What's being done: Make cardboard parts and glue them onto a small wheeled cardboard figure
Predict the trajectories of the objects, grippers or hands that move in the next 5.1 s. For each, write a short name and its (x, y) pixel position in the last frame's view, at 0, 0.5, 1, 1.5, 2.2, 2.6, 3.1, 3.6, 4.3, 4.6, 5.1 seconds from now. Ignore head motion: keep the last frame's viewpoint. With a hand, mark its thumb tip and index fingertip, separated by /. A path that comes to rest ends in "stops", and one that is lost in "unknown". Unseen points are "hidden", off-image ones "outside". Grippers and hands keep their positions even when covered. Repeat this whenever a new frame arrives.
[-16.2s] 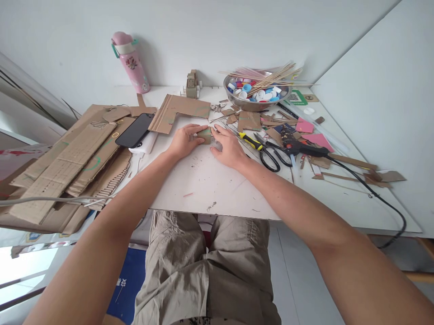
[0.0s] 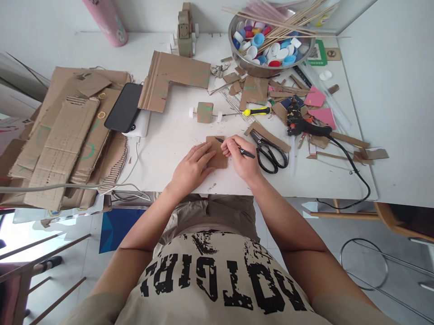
small wheeled cardboard block: (205, 112) (205, 112) (205, 112) (205, 112) (205, 112) (205, 112) (205, 112) (201, 103) stops
black pen: (236, 148) (271, 137) (240, 102) (224, 98) (263, 26) outside (257, 136) (260, 138) (255, 140) (255, 139) (236, 136)
clear plastic ruler: hidden hidden hidden hidden (241, 58) (319, 14) (231, 159) (233, 162) (230, 163) (230, 163) (215, 157)
left hand: (208, 166)/(215, 152) (207, 165)/(215, 152) (208, 165)/(214, 153) (207, 166)/(215, 153) (209, 166)/(215, 153) (209, 166)/(215, 154) (203, 145)/(211, 134) (194, 111)/(205, 98) (183, 112)/(193, 91) (182, 111)/(192, 93) (200, 135)/(208, 122)
right hand: (227, 137)/(219, 152) (260, 121)/(244, 132) (232, 105)/(227, 102) (226, 100)/(220, 87) (235, 34)/(242, 36) (320, 10)/(350, 35) (230, 136)/(248, 138) (236, 141)/(251, 142) (231, 142)/(247, 143) (231, 142)/(247, 142) (217, 139)/(230, 138)

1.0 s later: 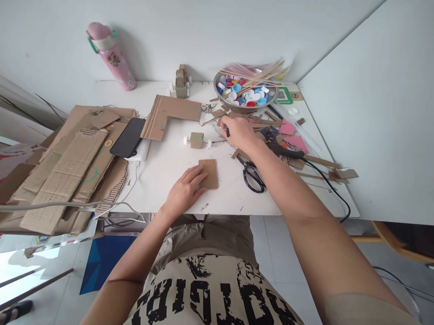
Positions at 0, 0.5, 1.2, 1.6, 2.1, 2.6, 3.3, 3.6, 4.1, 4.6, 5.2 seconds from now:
black pen: (227, 132) (215, 129) (238, 82) (302, 84) (240, 160) (242, 162) (239, 163) (238, 163) (224, 159) (224, 177) (223, 179)
clear plastic ruler: hidden hidden (224, 101) (260, 89) (220, 180) (223, 182) (220, 184) (221, 184) (208, 179) (207, 181) (207, 182)
left hand: (201, 186)/(207, 175) (201, 186)/(208, 175) (203, 187)/(208, 175) (203, 186)/(208, 175) (196, 167)/(203, 158) (189, 138)/(199, 128) (179, 139)/(188, 122) (179, 139)/(187, 124) (194, 159)/(201, 148) (206, 191)/(210, 172) (211, 198)/(212, 175)
right hand: (221, 133)/(217, 131) (216, 130)/(211, 119) (218, 86)/(224, 87) (259, 89)/(283, 100) (218, 160)/(235, 162) (224, 165)/(237, 165) (220, 165)/(235, 166) (220, 165)/(235, 165) (208, 163)/(219, 161) (212, 187)/(216, 183) (208, 193)/(215, 186)

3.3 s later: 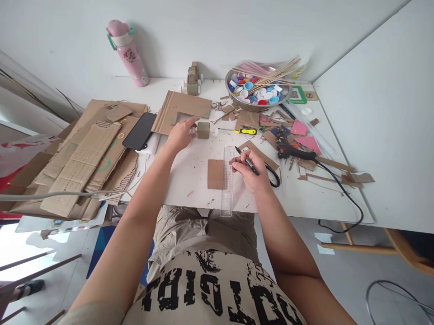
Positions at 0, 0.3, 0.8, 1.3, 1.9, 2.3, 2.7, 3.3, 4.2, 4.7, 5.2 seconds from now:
black pen: (248, 161) (247, 160) (232, 156) (231, 174) (230, 176) (230, 176) (230, 176) (230, 176) (230, 176) (244, 178) (234, 173)
clear plastic ruler: (228, 181) (228, 181) (215, 175) (214, 178) stops
left hand: (188, 135)/(198, 119) (188, 135)/(197, 121) (202, 155)/(210, 144) (212, 188)/(217, 170) (217, 194)/(219, 172) (212, 192)/(216, 172) stops
right hand: (228, 162)/(243, 164) (228, 162)/(243, 163) (216, 159)/(227, 158) (219, 184)/(223, 179) (214, 190)/(222, 183) (213, 191)/(223, 183) (211, 190)/(223, 183) (210, 191)/(224, 183) (214, 189)/(221, 183) (237, 175)/(223, 173) (228, 166)/(216, 173)

